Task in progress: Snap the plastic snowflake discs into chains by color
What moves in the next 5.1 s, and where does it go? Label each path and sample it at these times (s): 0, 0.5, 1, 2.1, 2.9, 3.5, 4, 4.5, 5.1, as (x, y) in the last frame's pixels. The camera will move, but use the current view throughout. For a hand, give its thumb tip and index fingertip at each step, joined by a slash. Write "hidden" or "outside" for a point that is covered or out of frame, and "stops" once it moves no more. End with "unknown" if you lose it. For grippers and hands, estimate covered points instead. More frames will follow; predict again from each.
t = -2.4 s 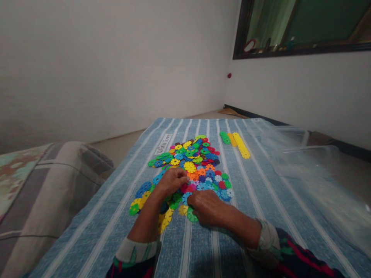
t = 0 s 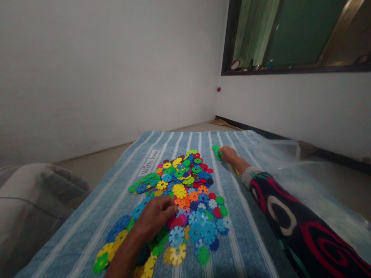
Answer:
left hand: (177, 208)/(174, 214) (176, 207)/(174, 213) (144, 204)/(141, 208) (142, 210)/(140, 215) (151, 222)/(149, 222) (155, 223)/(152, 222) (152, 215)/(154, 216) (153, 213)/(154, 216) (176, 210)/(171, 212)

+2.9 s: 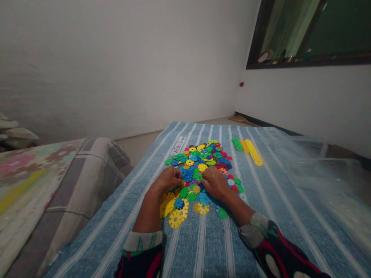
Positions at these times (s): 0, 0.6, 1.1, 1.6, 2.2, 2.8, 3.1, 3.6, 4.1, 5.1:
green snowflake disc: (198, 176) (198, 176) (198, 176) (198, 176) (199, 176) (199, 175) (200, 173) (203, 170) (221, 157) (238, 148)
left hand: (181, 184)/(180, 183) (184, 185)/(182, 184) (181, 180)/(183, 181) (182, 178)/(183, 181) (199, 179)/(195, 181) (198, 178)/(194, 178) (200, 178)/(193, 178) (205, 174)/(197, 173) (203, 170)/(198, 167) (198, 171)/(195, 173)
right hand: (202, 180)/(202, 179) (195, 186)/(195, 180) (184, 195)/(184, 193) (205, 170)/(203, 174) (203, 174)/(203, 178) (200, 177)/(201, 177) (200, 176)/(200, 176) (205, 172)/(203, 173) (223, 160)/(219, 160) (243, 145)/(238, 143)

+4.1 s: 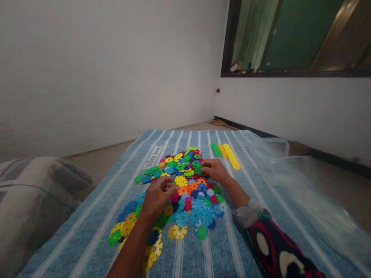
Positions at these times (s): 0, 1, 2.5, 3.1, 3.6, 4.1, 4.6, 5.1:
green snowflake disc: (199, 169) (217, 155) stops
left hand: (179, 187)/(174, 183) (174, 189)/(171, 191) (176, 190)/(174, 194) (165, 189)/(164, 187) (167, 199)/(166, 196) (168, 201)/(170, 195) (168, 197)/(169, 195) (167, 194)/(167, 194)
right hand: (202, 171)/(198, 172) (223, 152)/(218, 150) (205, 190)/(203, 189) stops

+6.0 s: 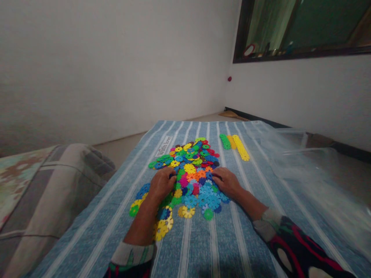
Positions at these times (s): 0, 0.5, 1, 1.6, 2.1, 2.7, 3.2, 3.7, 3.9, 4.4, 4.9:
left hand: (174, 178)/(176, 178) (176, 177)/(176, 178) (177, 178)/(177, 178) (178, 180)/(178, 179) (177, 182)/(178, 177) (175, 182)/(175, 172) (177, 180)/(176, 172) (175, 187)/(176, 175) (175, 186)/(176, 176) (177, 179)/(175, 177) (175, 175)/(173, 176)

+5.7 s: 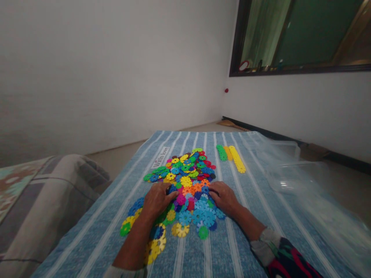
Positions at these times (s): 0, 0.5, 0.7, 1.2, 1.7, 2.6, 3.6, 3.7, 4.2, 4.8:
left hand: (177, 191)/(173, 191) (176, 189)/(169, 194) (176, 188)/(168, 193) (176, 191)/(170, 193) (174, 192)/(170, 193) (173, 191)/(170, 189) (173, 192)/(171, 193) (173, 191)/(172, 190) (184, 192)/(185, 192) (181, 190)/(181, 189)
right hand: (210, 192)/(207, 191) (210, 192)/(207, 192) (210, 193)/(207, 192) (210, 192)/(207, 192) (210, 193)/(207, 192) (211, 193)/(208, 192) (212, 190)/(208, 191) (213, 190)/(209, 190) (211, 196)/(208, 190) (205, 204)/(201, 198)

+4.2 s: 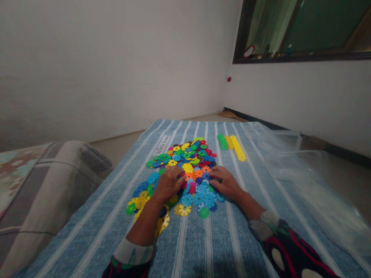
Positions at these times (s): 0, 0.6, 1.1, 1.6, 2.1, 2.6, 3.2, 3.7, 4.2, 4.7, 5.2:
left hand: (185, 177)/(185, 177) (181, 175)/(181, 175) (182, 176)/(182, 176) (189, 180)/(189, 181) (204, 198)/(203, 187) (203, 197)/(204, 188) (196, 191)/(197, 188) (185, 184)/(187, 183) (180, 182)/(183, 181) (174, 180)/(176, 180) (158, 172)/(160, 172)
right hand: (210, 181)/(207, 176) (205, 189)/(201, 183) (213, 177)/(211, 177) (217, 172)/(216, 173) (215, 173)/(215, 173) (215, 174)/(214, 173) (215, 174)/(214, 174) (215, 174)/(214, 175) (216, 174)/(214, 175) (214, 176)/(212, 176) (170, 213)/(161, 212)

